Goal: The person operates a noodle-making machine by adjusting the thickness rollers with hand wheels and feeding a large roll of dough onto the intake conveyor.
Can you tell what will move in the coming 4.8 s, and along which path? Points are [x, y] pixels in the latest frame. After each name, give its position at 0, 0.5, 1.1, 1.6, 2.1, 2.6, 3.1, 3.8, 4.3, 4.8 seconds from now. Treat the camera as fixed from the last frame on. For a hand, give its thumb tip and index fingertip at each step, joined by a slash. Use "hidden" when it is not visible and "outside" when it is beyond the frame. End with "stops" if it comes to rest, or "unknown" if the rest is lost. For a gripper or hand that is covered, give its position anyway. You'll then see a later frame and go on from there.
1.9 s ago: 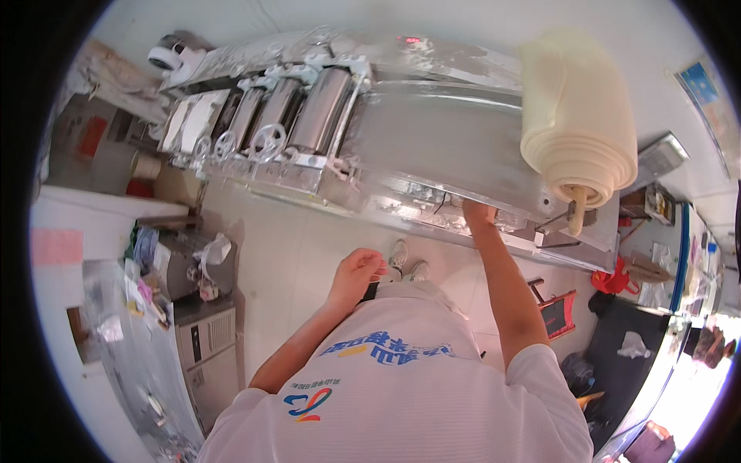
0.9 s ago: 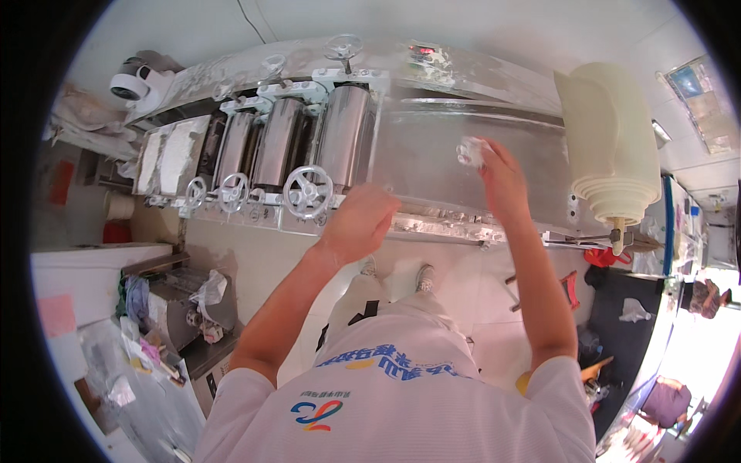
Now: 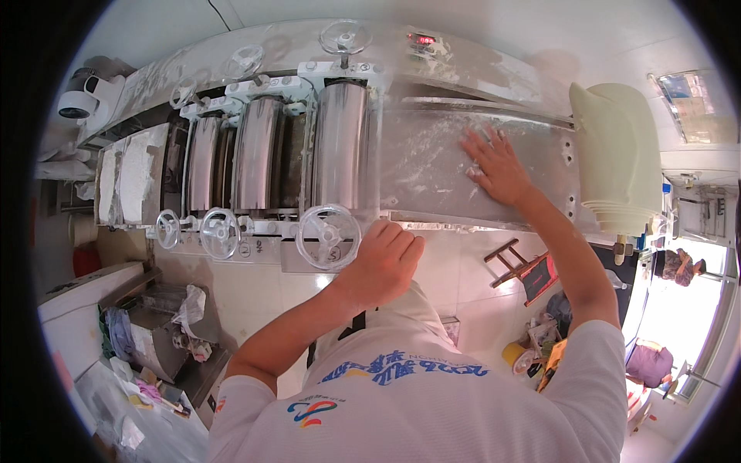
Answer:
left hand: [408, 258]/[420, 246] [510, 225]/[511, 188] [549, 141]/[529, 114] [515, 302]/[506, 297] [225, 314]/[227, 311] [132, 230]/[137, 232] [183, 107]/[187, 74] [213, 104]/[200, 77] [204, 105]/[200, 78] [211, 96]/[198, 75]
right hand: [468, 183]/[455, 155] [513, 164]/[523, 137] [590, 153]/[558, 127] [549, 196]/[536, 168] [432, 224]/[420, 217] [425, 228]/[416, 228] [430, 251]/[436, 234] [453, 259]/[452, 263] [450, 256]/[444, 259] [442, 252]/[435, 255]

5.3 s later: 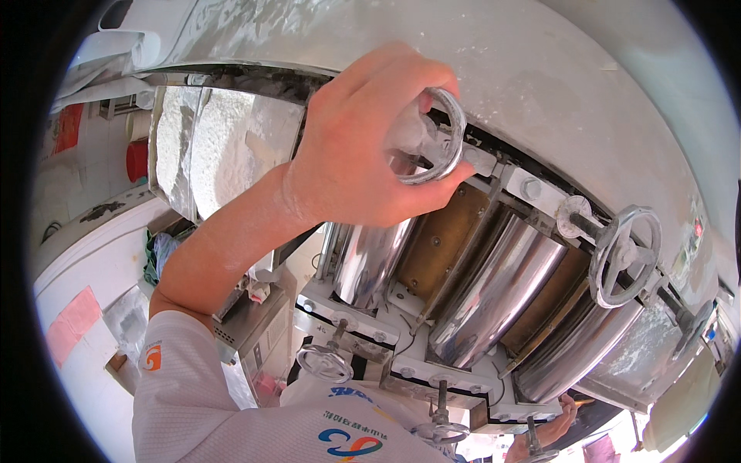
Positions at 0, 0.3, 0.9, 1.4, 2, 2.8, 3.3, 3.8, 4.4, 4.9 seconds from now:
small metal hand wheel: [324, 363] [324, 363] [324, 363] [324, 363] [329, 357] [329, 361] [326, 366] [321, 376] [317, 383] [316, 386]
left hand: [443, 155]/[459, 94] [440, 155]/[458, 96] [454, 155]/[482, 107] [462, 119]/[422, 39] [352, 358]/[338, 343] [364, 348]/[347, 351] [359, 351]/[352, 355] [357, 363]/[347, 356] [355, 365]/[351, 362] [355, 366]/[353, 360]
right hand: [570, 410]/[562, 400] [570, 408]/[562, 398] [567, 407]/[560, 400] [549, 404]/[572, 394] [579, 387]/[589, 369] [574, 397]/[590, 385] [575, 395]/[592, 384] stops

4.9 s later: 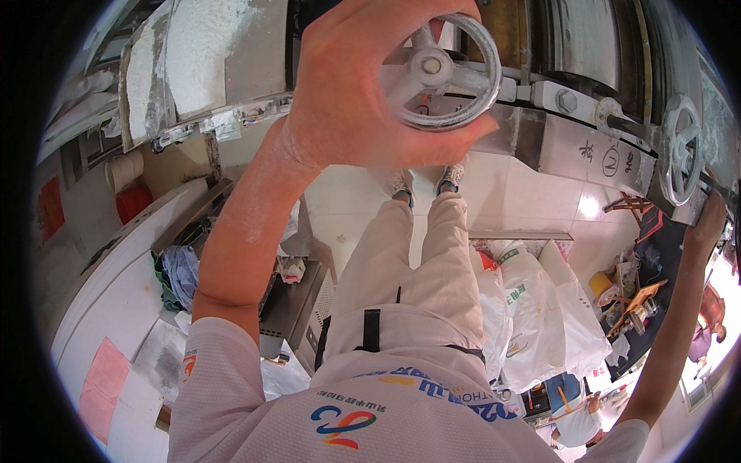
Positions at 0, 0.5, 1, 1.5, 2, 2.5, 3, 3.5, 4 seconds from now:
small metal hand wheel: [438, 69] [436, 70] [436, 70] [419, 66] [441, 76] stops
left hand: [481, 117]/[486, 19] [482, 116]/[482, 17] [478, 113]/[488, 21] [441, 115]/[463, 3] [567, 147]/[638, 34] [593, 162]/[643, 67] [626, 191]/[692, 126] [620, 179]/[690, 134] [622, 197]/[688, 151]
right hand: [701, 190]/[709, 168] [704, 193]/[709, 167] [706, 195]/[708, 169] [702, 164]/[698, 160] [679, 116]/[674, 122] [673, 128]/[668, 134] [692, 176]/[691, 173] [697, 170]/[691, 168] [697, 169]/[691, 171]

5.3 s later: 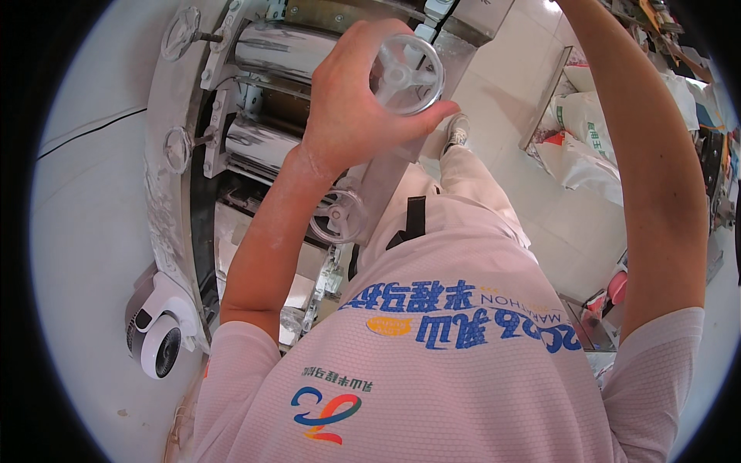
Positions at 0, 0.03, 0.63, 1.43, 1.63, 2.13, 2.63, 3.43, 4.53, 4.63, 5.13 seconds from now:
medium metal hand wheel: [405, 74] [405, 74] [405, 75] [405, 75] [407, 76] [403, 72] [387, 78] stops
left hand: [443, 107]/[414, 38] [442, 107]/[414, 39] [441, 106]/[416, 41] [440, 107]/[423, 40] [440, 107]/[425, 41] [434, 121]/[399, 25] [213, 62]/[165, 37] [230, 15]/[176, 34] [224, 21]/[175, 36] [224, 28]/[172, 39] [229, 18]/[173, 34]

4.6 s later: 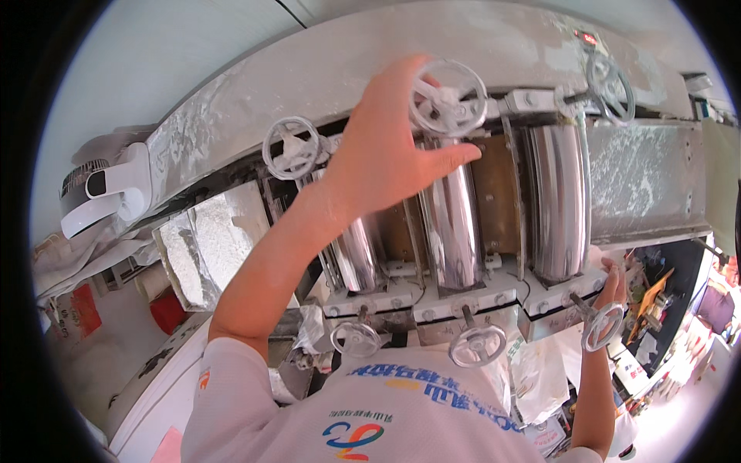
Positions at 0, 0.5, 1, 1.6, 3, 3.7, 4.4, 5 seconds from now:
medium metal hand wheel: [447, 98] [446, 104] [454, 118] [451, 105] [459, 100] stops
left hand: [468, 151]/[434, 65] [478, 146]/[444, 65] [490, 157]/[444, 77] [486, 145]/[435, 58] [510, 137]/[506, 45] [596, 149]/[604, 56] [608, 119]/[613, 65] [604, 117]/[613, 67]
right hand: [616, 272]/[605, 264] [614, 279]/[602, 275] [619, 282]/[602, 281] [620, 286]/[604, 284] [614, 266]/[601, 262] [600, 274]/[590, 273] [599, 283]/[591, 279] [601, 281]/[593, 277]

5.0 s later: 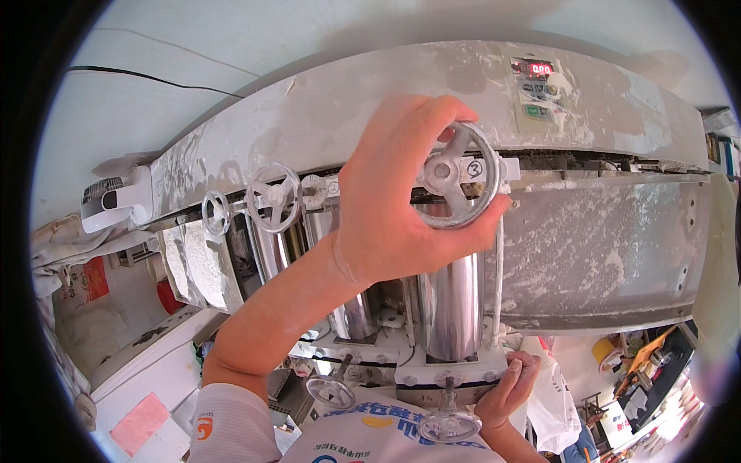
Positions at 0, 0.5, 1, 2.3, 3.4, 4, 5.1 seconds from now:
left hand: [481, 195]/[479, 121] [476, 190]/[464, 116] [394, 407]/[421, 393] [653, 382]/[659, 323] unknown
right hand: [517, 366]/[511, 359] [519, 359]/[515, 353] [528, 354]/[522, 343] [564, 441]/[574, 415] [702, 343]/[704, 335] [713, 344]/[710, 348] [647, 344]/[640, 332]

